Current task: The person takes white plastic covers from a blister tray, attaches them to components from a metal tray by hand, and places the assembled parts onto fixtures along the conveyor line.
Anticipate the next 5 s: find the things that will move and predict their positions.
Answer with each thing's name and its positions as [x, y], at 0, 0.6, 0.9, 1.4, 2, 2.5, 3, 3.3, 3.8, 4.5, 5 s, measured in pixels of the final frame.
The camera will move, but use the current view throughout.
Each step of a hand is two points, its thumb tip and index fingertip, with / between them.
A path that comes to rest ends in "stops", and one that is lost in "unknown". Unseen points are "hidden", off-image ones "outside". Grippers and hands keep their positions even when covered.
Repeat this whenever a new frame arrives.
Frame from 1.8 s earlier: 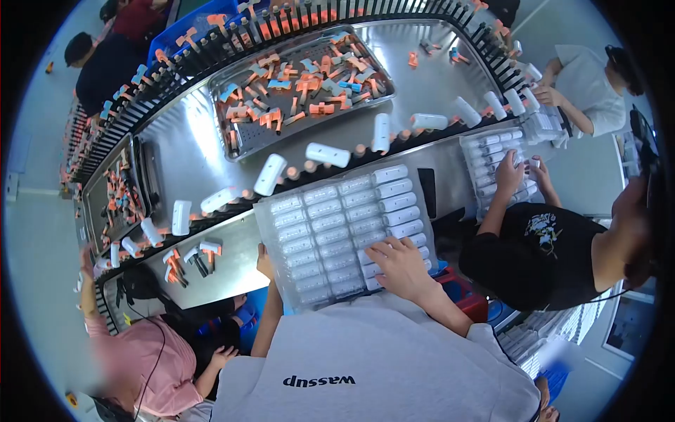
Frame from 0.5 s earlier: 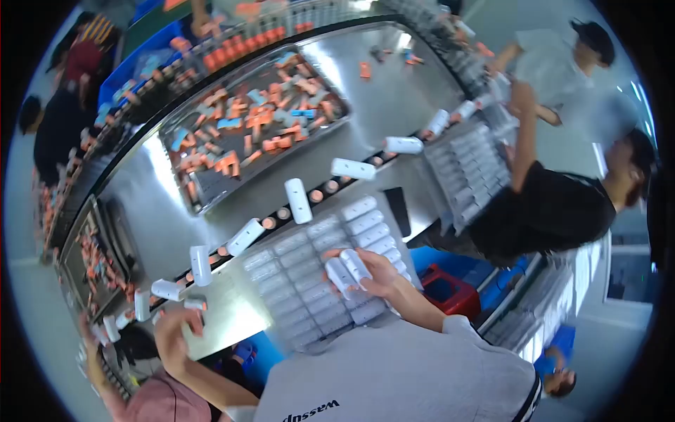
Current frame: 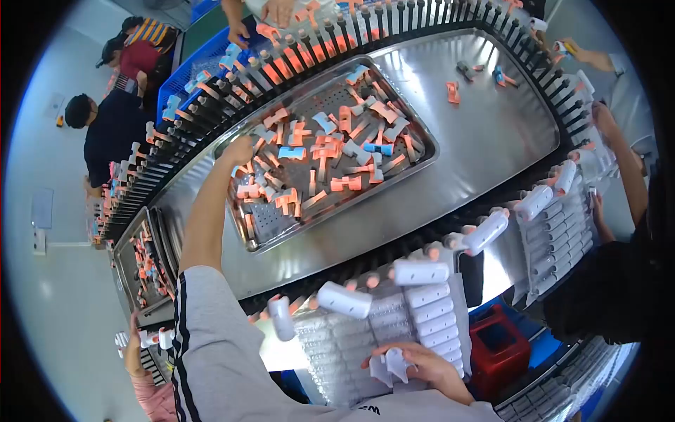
white plastic cover: [381, 369] [383, 369] [380, 380] [389, 381] [404, 398] [420, 414] outside outside outside hidden hidden
white plastic cover: [398, 364] [398, 365] [398, 371] [399, 371] [408, 366] [439, 404] outside outside outside [271, 421] [247, 361]
orange clip holder with stem: hidden [268, 120] [282, 117] [323, 93] [305, 81] [266, 59] [337, 404] [305, 412] [333, 417] hidden hidden
orange and gray clip holder with stem: hidden hidden hidden hidden [355, 80] [349, 110] [251, 421] [237, 413] [311, 410] [267, 415] [255, 365]
left hand: [251, 147]/[251, 145] [263, 136]/[264, 142] [271, 144]/[280, 153] [333, 108]/[333, 116] [355, 94]/[346, 96] [322, 96]/[344, 91] outside outside/[281, 420] outside/[318, 420] outside [264, 365]/[263, 359]
right hand: [405, 353]/[373, 354] [403, 353]/[370, 356] [404, 357]/[373, 355] [404, 359]/[375, 352] [413, 362]/[387, 363] [451, 394]/[418, 382] outside outside outside outside outside

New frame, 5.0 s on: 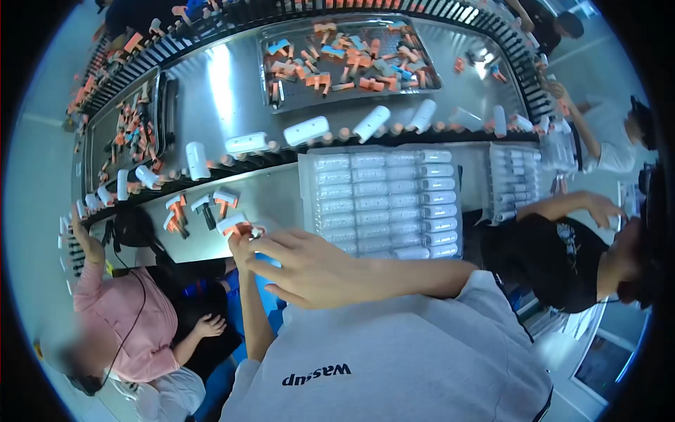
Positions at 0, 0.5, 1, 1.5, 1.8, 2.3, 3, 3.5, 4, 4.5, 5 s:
white plastic cover: [233, 223] [234, 216] [231, 184] [231, 187] [231, 187] [231, 187] [231, 187] [231, 187] [231, 187] hidden hidden
orange and gray clip holder with stem: [239, 230] [236, 225] [230, 194] [228, 200] [228, 200] [228, 200] [228, 200] [228, 200] [228, 200] hidden hidden
red plastic stool: hidden hidden hidden hidden hidden [416, 280] [391, 289] [385, 280] [379, 273] [375, 267] [375, 259]
left hand: [249, 231]/[250, 224] [238, 222]/[239, 224] [236, 205]/[221, 198] [248, 246]/[230, 243] [253, 242]/[238, 235] [284, 231]/[280, 222] [286, 233]/[285, 228] [298, 229]/[296, 227] [324, 269]/[320, 269] [371, 264]/[369, 262] [374, 266]/[375, 261]
right hand: [274, 286]/[255, 262] [317, 299]/[305, 285] [296, 324]/[279, 289] [486, 369]/[506, 282] [548, 292]/[566, 199] [438, 253]/[451, 244] [376, 294]/[382, 290] [392, 291]/[391, 284] [418, 289]/[417, 287] [486, 343]/[491, 339] [463, 364]/[467, 362]

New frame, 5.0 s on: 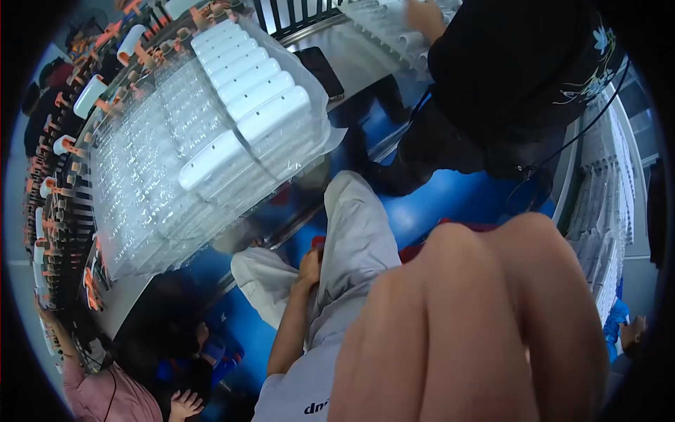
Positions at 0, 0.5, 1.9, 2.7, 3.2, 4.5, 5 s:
red plastic stool: [319, 245] [315, 246] [314, 253] [309, 256] stops
white plastic cover: [209, 160] [209, 160] [209, 160] [209, 160] [209, 160] [223, 107] [340, 31]
left hand: [324, 255]/[323, 248] [323, 256]/[322, 248] [325, 247]/[321, 248] [293, 230]/[292, 240] [279, 249]/[279, 248] [291, 253]/[287, 249] [289, 252]/[285, 250]

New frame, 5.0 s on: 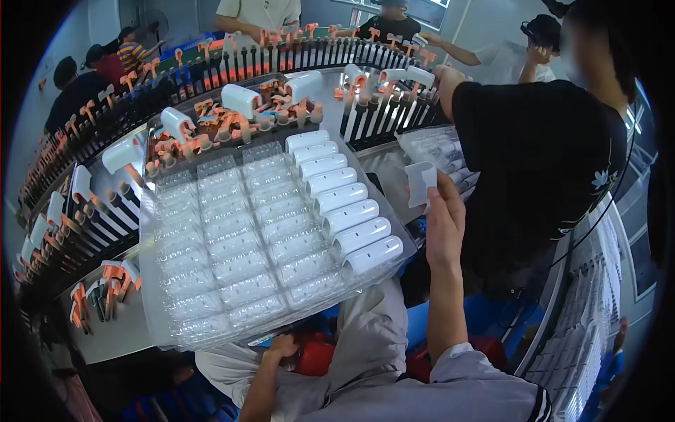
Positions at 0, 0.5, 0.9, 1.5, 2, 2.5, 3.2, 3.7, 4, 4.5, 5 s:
white plastic cover: [421, 184] [410, 175] [370, 108] [139, 98] [65, 173] [206, 145] [301, 66] [235, 80] [181, 117] [145, 128] [107, 144]
left hand: [300, 345]/[293, 342] [297, 343]/[293, 339] [300, 340]/[296, 337] [294, 333]/[289, 330] stops
right hand: [433, 188]/[425, 169] [413, 179]/[407, 158] [358, 119]/[352, 87] [133, 113]/[139, 94] [75, 190]/[63, 162] [209, 160]/[201, 133] [298, 67]/[285, 55] [226, 81]/[228, 72] [181, 139]/[183, 111] [294, 143]/[295, 137] [107, 151]/[102, 143]

